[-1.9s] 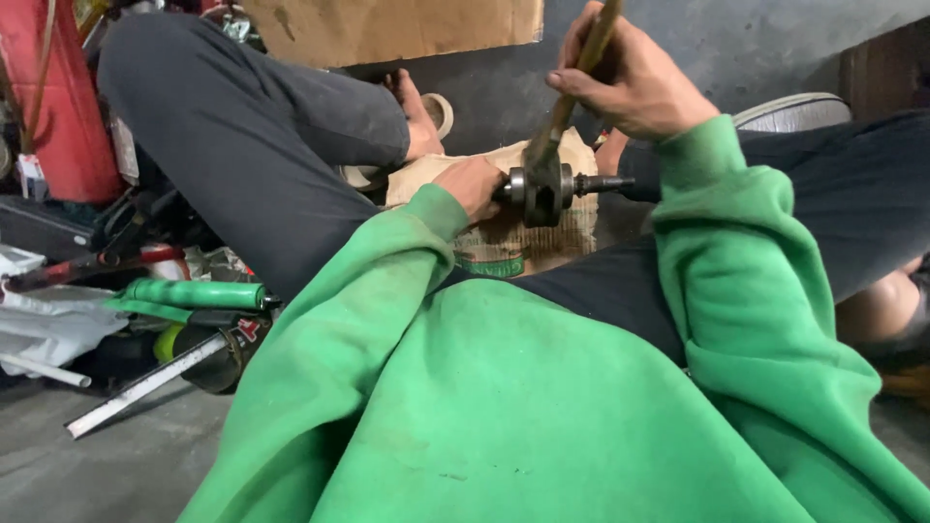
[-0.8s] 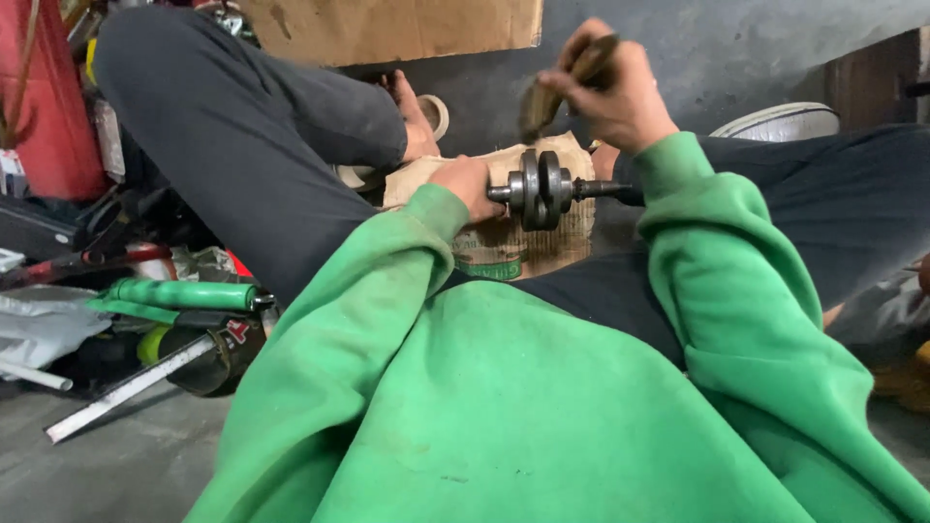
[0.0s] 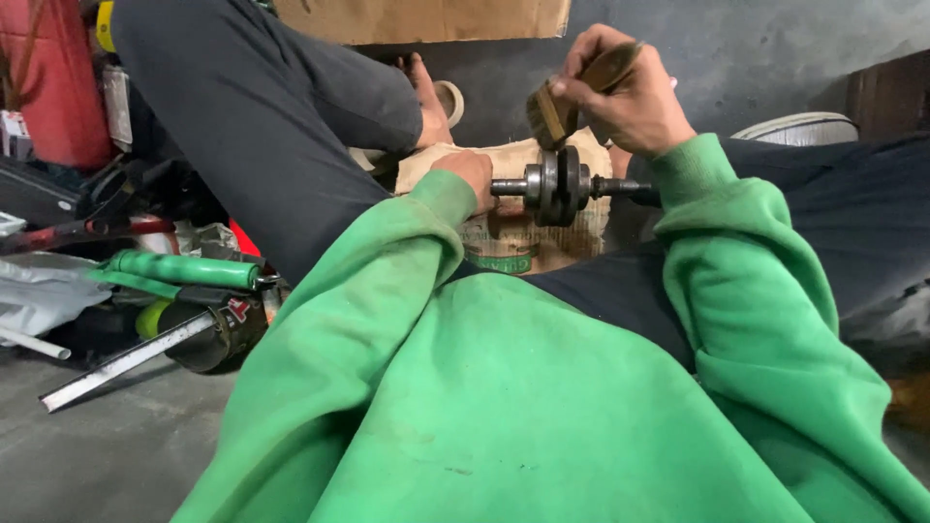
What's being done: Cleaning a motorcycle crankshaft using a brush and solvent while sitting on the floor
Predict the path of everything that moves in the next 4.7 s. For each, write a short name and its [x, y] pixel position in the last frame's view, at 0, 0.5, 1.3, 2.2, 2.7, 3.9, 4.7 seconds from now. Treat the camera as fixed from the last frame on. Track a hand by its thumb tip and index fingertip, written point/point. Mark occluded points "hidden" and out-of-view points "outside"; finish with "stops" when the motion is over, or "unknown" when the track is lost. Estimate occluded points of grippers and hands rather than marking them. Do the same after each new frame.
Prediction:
wooden-handled paintbrush: [577, 94] [594, 81] [576, 77] [563, 103] [594, 82] [611, 94] [592, 102]
right hand: [557, 89]/[573, 79] [574, 61]/[592, 57] [563, 88]/[561, 81] [548, 112]/[552, 81] [576, 66]/[587, 62] [582, 88]/[595, 89] [561, 99]/[579, 99]

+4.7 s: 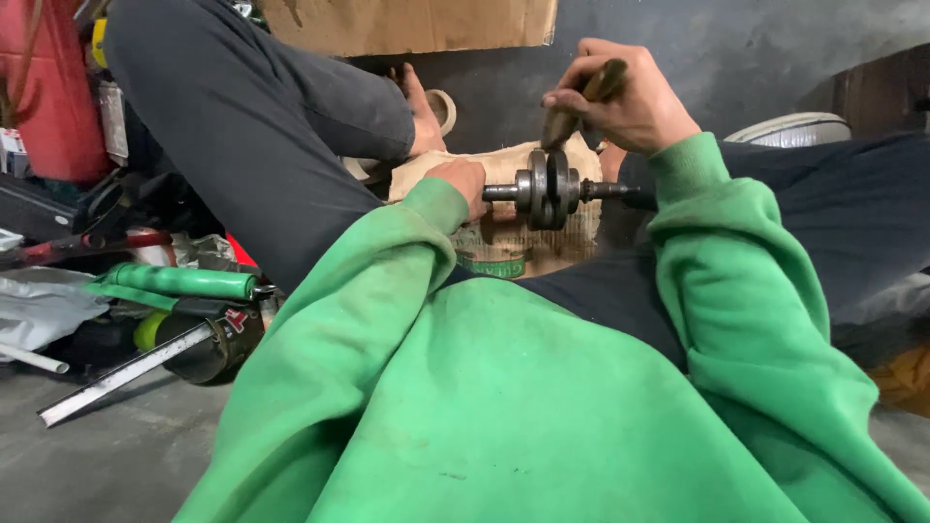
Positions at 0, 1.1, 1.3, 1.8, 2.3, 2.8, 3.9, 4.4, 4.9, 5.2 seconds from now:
steel motorcycle crankshaft: [548, 190] [547, 190] [545, 189] [551, 198] [556, 196] [553, 194] [551, 193] [546, 197] [565, 206] [542, 222]
wooden-handled paintbrush: [578, 105] [615, 98] [608, 125] [635, 73] [627, 91] [592, 93] [616, 63] [623, 78] [642, 78] [613, 105]
left hand: [477, 207]/[470, 191] [482, 206]/[475, 188] [499, 214]/[493, 199] [501, 216]/[504, 207] [506, 210]/[513, 192] [496, 208]/[502, 196] [509, 217]/[509, 192] [509, 218]/[506, 192] [511, 223]/[516, 188] [477, 237]/[484, 209]
right hand: [548, 102]/[566, 102] [589, 85]/[597, 89] [574, 121]/[579, 130] [605, 50]/[615, 58] [586, 102]/[590, 98] [556, 97]/[568, 96] [594, 76]/[598, 72] [599, 76]/[620, 94] [613, 63]/[625, 57] [609, 117]/[611, 110]

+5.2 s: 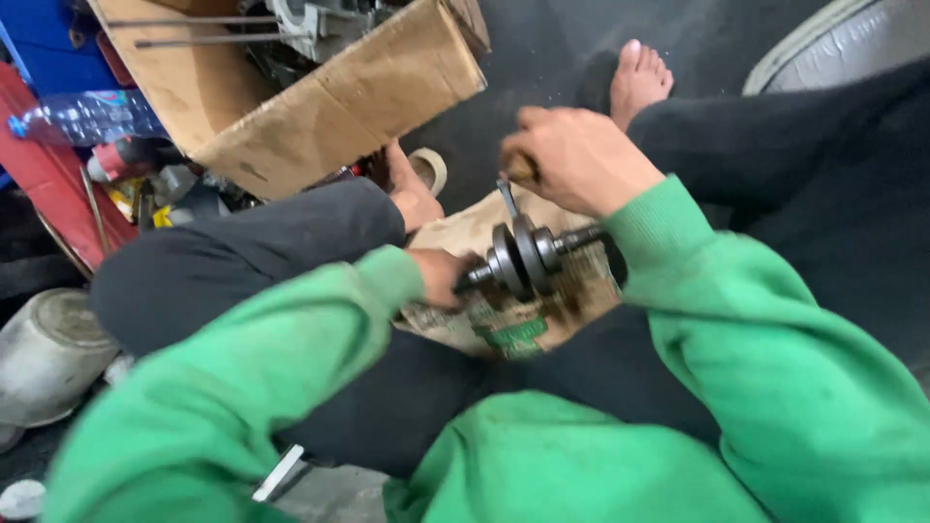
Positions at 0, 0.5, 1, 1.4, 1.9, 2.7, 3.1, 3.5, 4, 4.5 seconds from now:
steel motorcycle crankshaft: [522, 259] [538, 253] [522, 243] [525, 243] [527, 239] [524, 250] [521, 257] [517, 258] [511, 239] [512, 244]
wooden-handled paintbrush: [517, 166] [510, 185] [446, 167] [428, 173] [432, 174] [425, 184] [431, 185] [441, 180] [445, 206] [418, 244]
left hand: [461, 305]/[463, 266] [479, 288]/[469, 267] [489, 274]/[469, 247] [491, 276]/[471, 247] [491, 272]/[473, 248] [493, 281]/[477, 257] [491, 288]/[476, 262] [483, 287]/[464, 260] [474, 255]/[468, 233] [475, 255]/[480, 243]
right hand: [518, 180]/[518, 171] [514, 182]/[512, 185] [436, 188]/[434, 179] [416, 198]/[414, 183] [422, 199]/[416, 190] [420, 215]/[414, 197] [420, 215]/[413, 195] [427, 210]/[424, 192] [441, 224]/[435, 203] [414, 251]/[396, 249]

